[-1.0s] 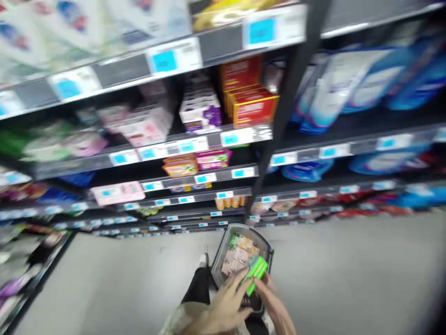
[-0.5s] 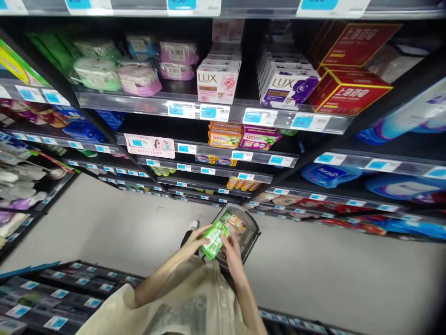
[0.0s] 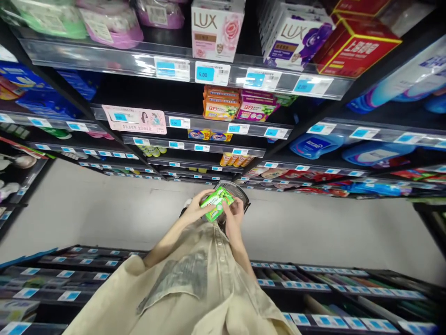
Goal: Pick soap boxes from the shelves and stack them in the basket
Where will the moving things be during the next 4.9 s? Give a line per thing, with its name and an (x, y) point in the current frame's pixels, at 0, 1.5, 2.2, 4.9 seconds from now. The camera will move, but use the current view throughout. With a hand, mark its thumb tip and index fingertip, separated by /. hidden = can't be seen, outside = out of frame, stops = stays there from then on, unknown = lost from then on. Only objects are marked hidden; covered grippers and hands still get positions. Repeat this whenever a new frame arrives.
green soap bar pack: (217, 203) (217, 200) (218, 197) (286, 99)
left hand: (215, 206)/(215, 191) (210, 203)/(211, 193) (217, 186)/(218, 183) (211, 212)/(210, 212)
right hand: (223, 202)/(231, 198) (229, 204)/(224, 195) (213, 204)/(216, 197) (230, 239)/(232, 245)

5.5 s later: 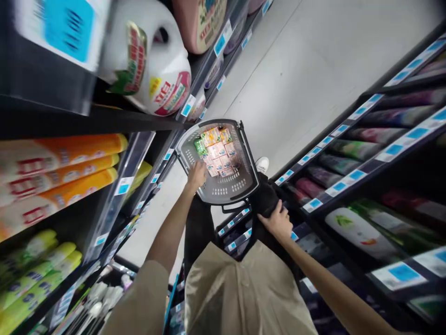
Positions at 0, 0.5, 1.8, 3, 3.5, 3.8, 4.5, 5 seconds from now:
green soap bar pack: (201, 147) (203, 144) (219, 259) hidden hidden hidden hidden hidden
left hand: (205, 173)/(206, 165) (204, 155)/(200, 139) unknown
right hand: (261, 212)/(282, 200) (278, 207)/(283, 192) (226, 252)/(219, 241) unknown

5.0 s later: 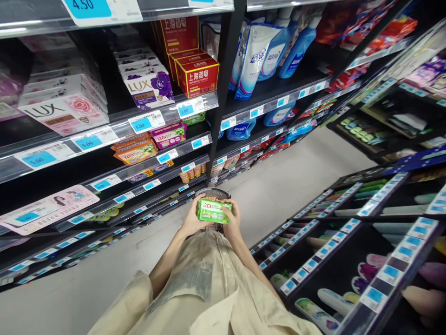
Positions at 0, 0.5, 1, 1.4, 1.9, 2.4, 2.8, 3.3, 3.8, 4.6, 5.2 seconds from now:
green soap bar pack: (214, 211) (211, 212) (216, 215) (224, 215) (222, 213) (214, 217) (199, 210) (197, 200) (194, 134) (196, 126) (196, 128)
left hand: (216, 225)/(206, 195) (212, 224)/(202, 201) (222, 226)/(225, 217) (226, 232)/(238, 238) (225, 231)/(236, 231) (214, 222)/(221, 200) (201, 220)/(193, 191) (195, 213)/(203, 200) (185, 219)/(190, 210) (178, 223)/(184, 213) (186, 220)/(193, 210)
right hand: (222, 207)/(226, 203) (218, 206)/(221, 201) (210, 213)/(210, 209) (224, 224)/(219, 221) (211, 215)/(212, 214) (218, 201)/(216, 207) (212, 194)/(214, 192) (204, 204)/(200, 198) (200, 136)/(199, 127) (199, 124)/(194, 115) (195, 128)/(189, 119)

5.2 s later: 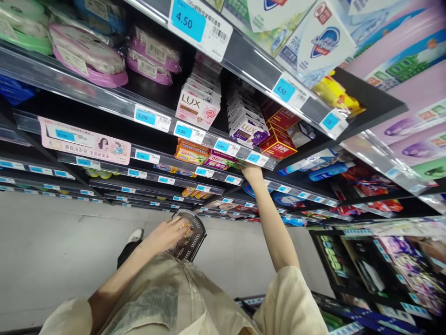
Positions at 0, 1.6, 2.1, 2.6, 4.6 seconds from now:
green soap bar pack: (239, 166) (244, 158) stops
left hand: (179, 234)/(189, 229) (146, 269)/(147, 262) (147, 262)/(146, 257) (185, 238)/(185, 240) (176, 227)/(176, 227)
right hand: (238, 165)/(238, 155) (197, 291)/(193, 297) unknown

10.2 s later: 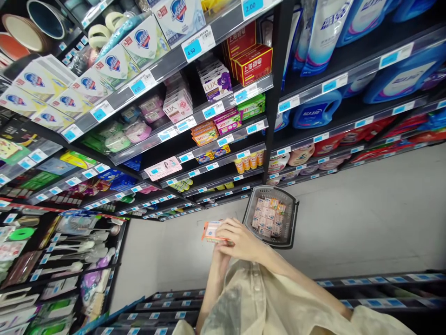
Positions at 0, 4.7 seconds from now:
left hand: (236, 235)/(240, 231) (199, 129)/(201, 122)
right hand: (217, 246)/(214, 240) (234, 211)/(235, 214)

